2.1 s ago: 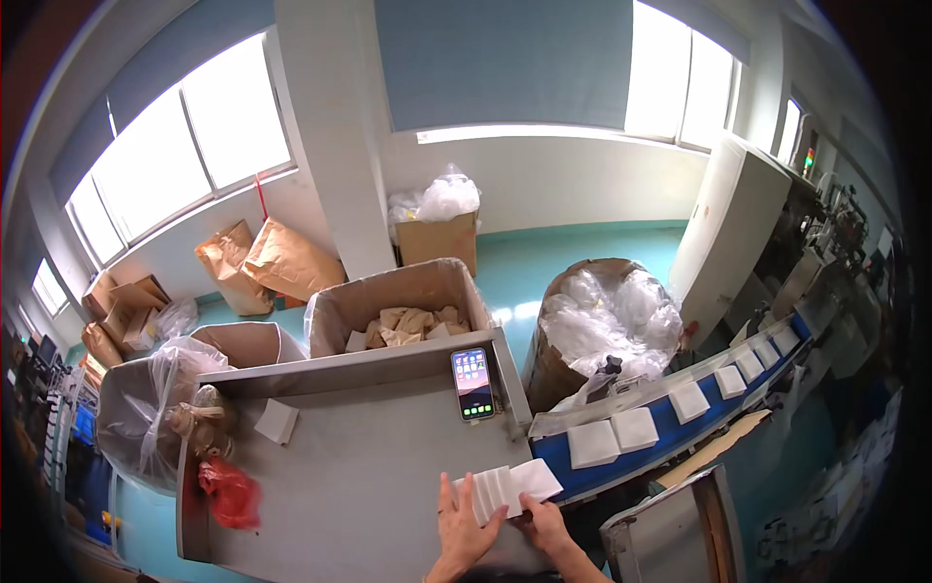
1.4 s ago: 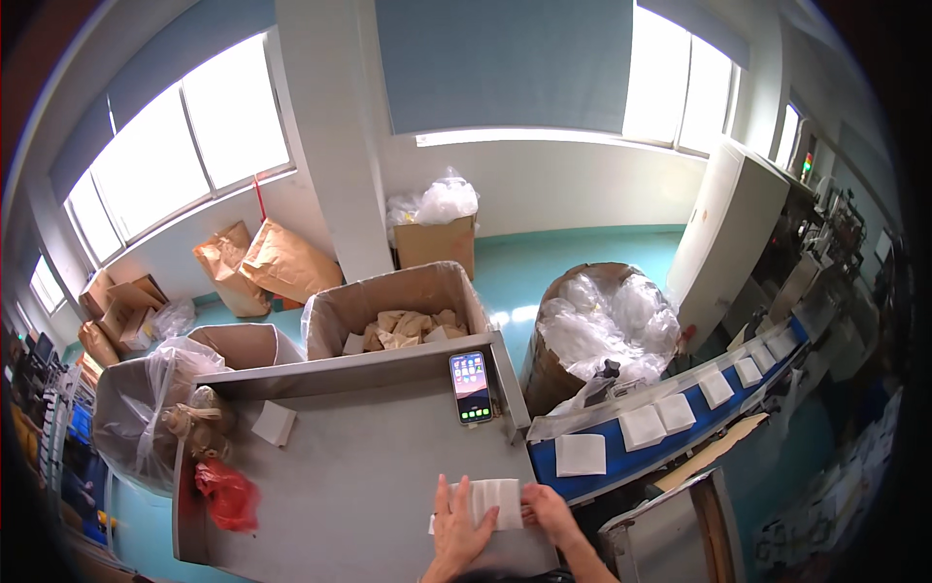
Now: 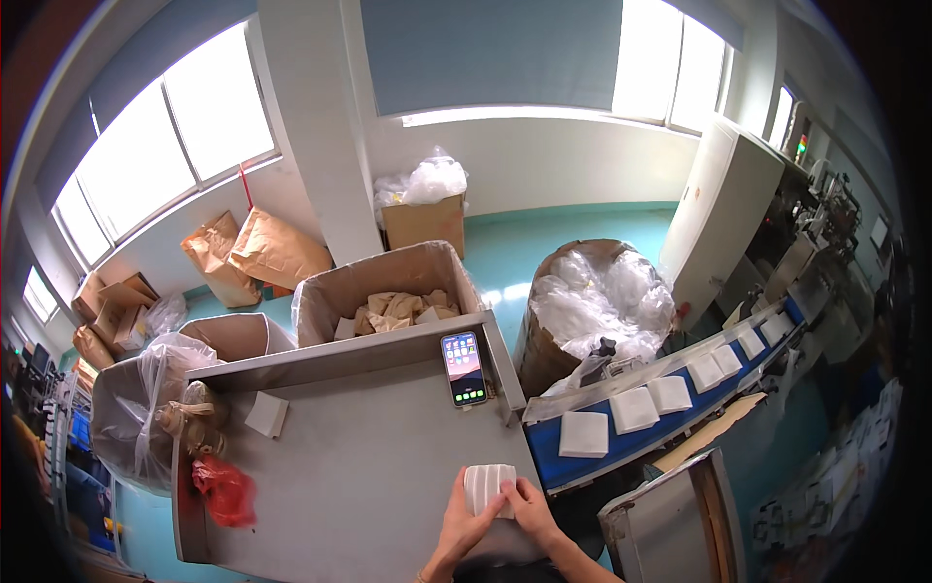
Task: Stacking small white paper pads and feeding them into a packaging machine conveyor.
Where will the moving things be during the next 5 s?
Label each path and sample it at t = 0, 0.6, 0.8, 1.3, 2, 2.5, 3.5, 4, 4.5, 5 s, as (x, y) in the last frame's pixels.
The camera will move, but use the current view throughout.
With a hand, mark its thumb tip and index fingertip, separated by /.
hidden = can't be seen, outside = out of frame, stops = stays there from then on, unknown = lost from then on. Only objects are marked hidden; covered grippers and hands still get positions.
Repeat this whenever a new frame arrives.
short stack of white paper pads: (489, 487) (476, 487) (485, 485) (495, 486) (498, 485) (511, 458) hidden hidden hidden hidden
left hand: (503, 496)/(467, 475) (501, 500)/(446, 469) (499, 495)/(458, 473) (505, 506)/(471, 472) (506, 499)/(487, 476) (498, 479)/(503, 456) (591, 542)/(599, 527) outside outside outside
right hand: (504, 483)/(499, 482) (510, 495)/(503, 494) (541, 468)/(530, 472) (505, 480)/(500, 478) (509, 480)/(500, 479) (569, 467)/(566, 461) (598, 513)/(592, 509) unknown

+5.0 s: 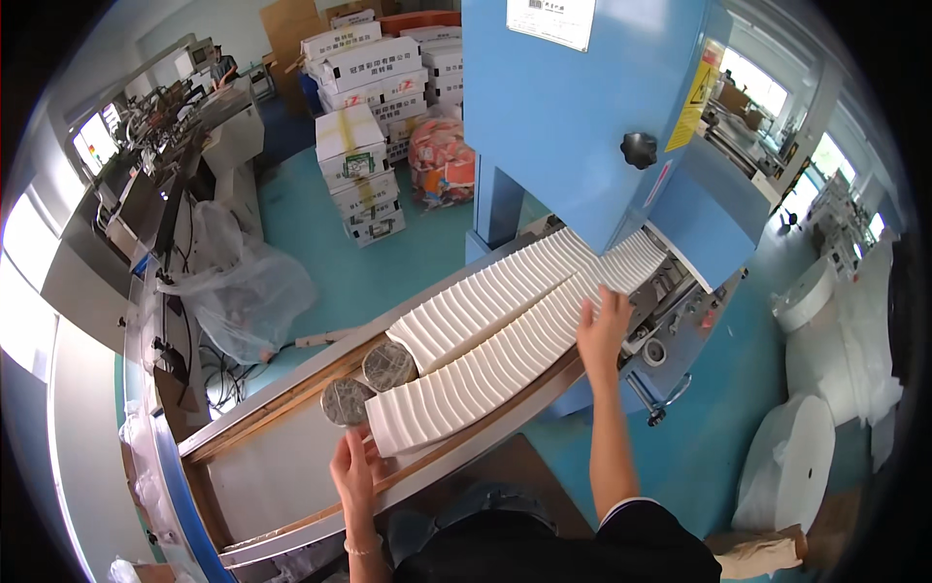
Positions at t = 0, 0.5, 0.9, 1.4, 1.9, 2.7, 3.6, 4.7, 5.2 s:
long row of white paper pads: (492, 372) (495, 367) (414, 420) (258, 517) outside outside hidden outside outside
left hand: (355, 433)/(366, 426) (402, 425)/(394, 415) (328, 472)/(323, 464) (245, 538)/(234, 528) outside outside outside outside outside
right hand: (584, 302)/(596, 291) (599, 286)/(606, 285) (530, 337)/(539, 338) (358, 475)/(373, 427) outside (302, 445)/(294, 427) (383, 462)/(379, 447) outside outside

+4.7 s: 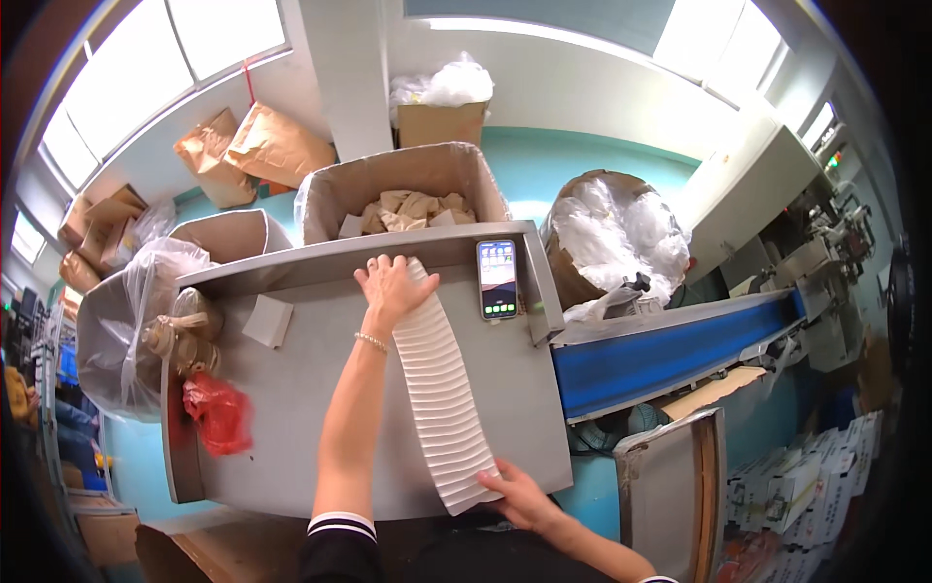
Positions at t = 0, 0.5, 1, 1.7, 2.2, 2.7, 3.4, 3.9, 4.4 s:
long row of white paper pads: (437, 386) (425, 445) (429, 444) (439, 438) (440, 435) stops
left hand: (431, 281)/(399, 266) (296, 441)/(266, 445) (312, 442)/(273, 437) (320, 435)/(281, 432) (330, 434)/(291, 429) (337, 431)/(299, 427) (346, 430)/(306, 423) (355, 428)/(314, 420) (365, 425)/(324, 417)
right hand: (483, 474)/(483, 463) (544, 401)/(543, 397) (540, 412)/(536, 408) (558, 412)/(546, 413) (553, 412)/(542, 406) (553, 418)/(542, 418) (551, 413)/(544, 408) (555, 409)/(547, 407) (560, 407)/(552, 404)

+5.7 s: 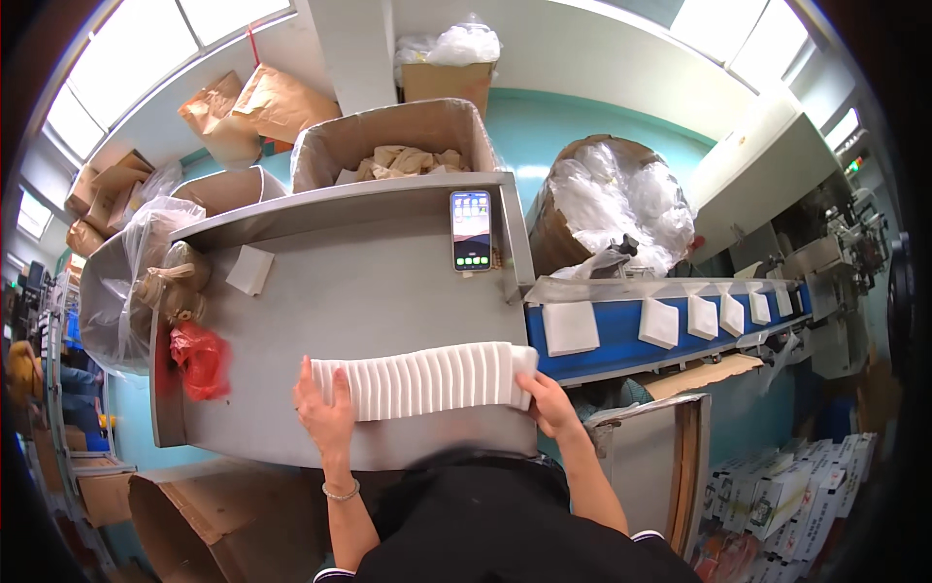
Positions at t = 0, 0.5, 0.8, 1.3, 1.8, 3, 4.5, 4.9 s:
long row of white paper pads: (419, 380) (424, 380) (429, 378) (424, 378) (428, 377) (438, 375) (453, 376) (443, 375)
left hand: (337, 372)/(306, 358) (315, 369)/(317, 361) (312, 372)/(320, 364) (346, 372)/(322, 355) (377, 375)/(326, 348) (389, 372)/(336, 345) (417, 379)/(363, 346) unknown
right hand: (522, 369)/(513, 368) (527, 370)/(515, 371) (539, 358)/(531, 357) (519, 365)/(511, 362) (516, 364)/(510, 367) (532, 366)/(526, 360) (533, 361)/(523, 360) (525, 369)/(518, 365)

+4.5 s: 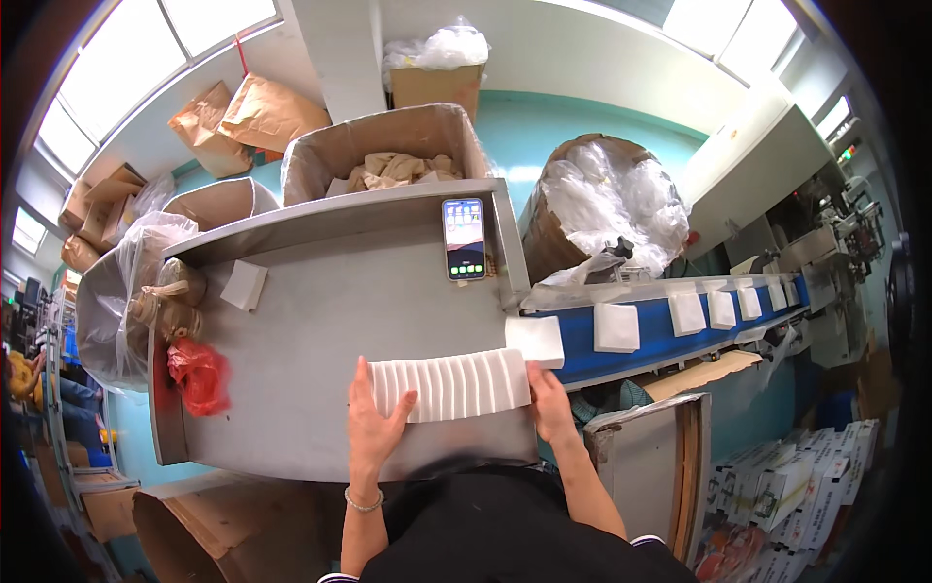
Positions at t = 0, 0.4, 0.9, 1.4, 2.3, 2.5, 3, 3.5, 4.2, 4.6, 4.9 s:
right hand: (529, 367)/(519, 366) (521, 375)/(514, 371) (517, 376)/(509, 374) (514, 375)/(506, 373) (494, 377)/(482, 381) (491, 380)/(486, 376) (490, 380)/(488, 374) (508, 373)/(500, 375) (507, 383)/(498, 381) (490, 380)/(481, 379) (484, 381)/(480, 377)

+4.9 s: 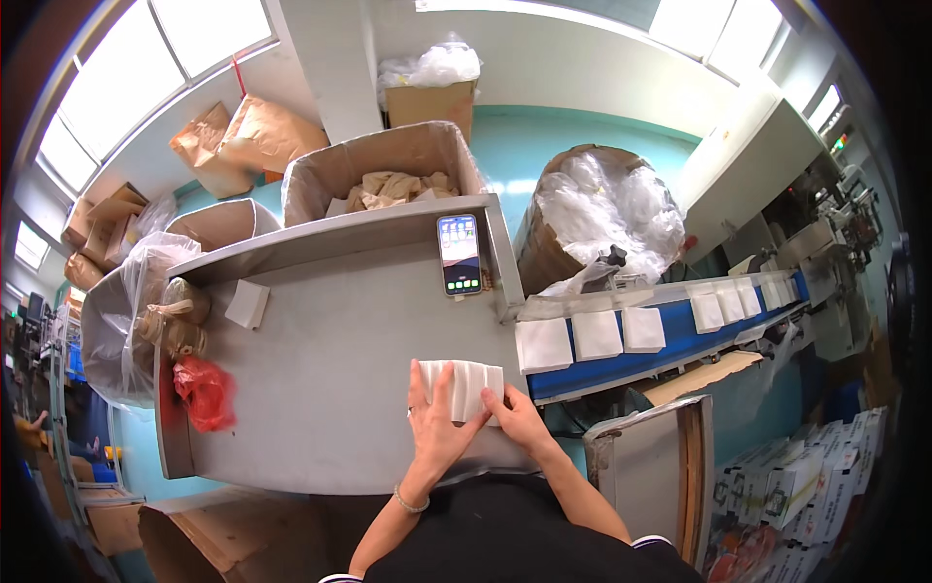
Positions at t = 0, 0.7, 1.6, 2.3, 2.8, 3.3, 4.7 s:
long row of white paper pads: (459, 391) (436, 388) (462, 393) (486, 395) (466, 396) (477, 396) hidden
left hand: (483, 412)/(447, 365) (457, 405)/(431, 367) (476, 409)/(428, 370) (479, 407)/(457, 379) (485, 411)/(451, 379) (481, 406)/(463, 380) unknown
right hand: (484, 393)/(481, 390) (504, 382)/(499, 380) (523, 383)/(516, 380) (508, 385)/(503, 386) (494, 396)/(490, 393) (492, 392)/(482, 395) (523, 405)/(518, 403)

